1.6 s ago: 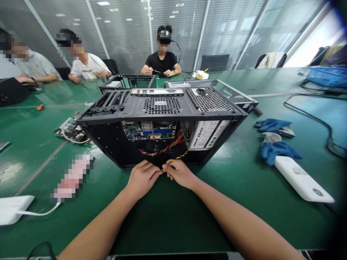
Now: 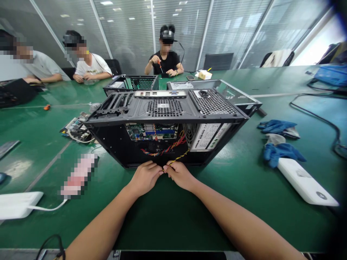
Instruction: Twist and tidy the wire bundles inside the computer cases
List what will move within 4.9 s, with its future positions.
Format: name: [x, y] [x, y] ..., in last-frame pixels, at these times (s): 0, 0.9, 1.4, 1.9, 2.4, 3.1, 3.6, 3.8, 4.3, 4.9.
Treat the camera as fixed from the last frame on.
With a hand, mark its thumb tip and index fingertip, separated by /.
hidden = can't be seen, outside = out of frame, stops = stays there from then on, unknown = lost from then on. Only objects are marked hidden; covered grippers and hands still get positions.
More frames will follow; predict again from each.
left hand: [162, 172]/[160, 175] [161, 171]/[159, 174] [162, 172]/[159, 174] [162, 172]/[160, 174] [162, 172]/[160, 174] [163, 167]/[161, 170] [165, 171]/[163, 170] [166, 173]/[161, 172] [163, 168]/[162, 170] [164, 169]/[163, 169]
right hand: [165, 167]/[166, 175] [164, 166]/[164, 174] [163, 166]/[166, 174] [164, 166]/[166, 175] [164, 165]/[167, 175] [167, 161]/[170, 171] stops

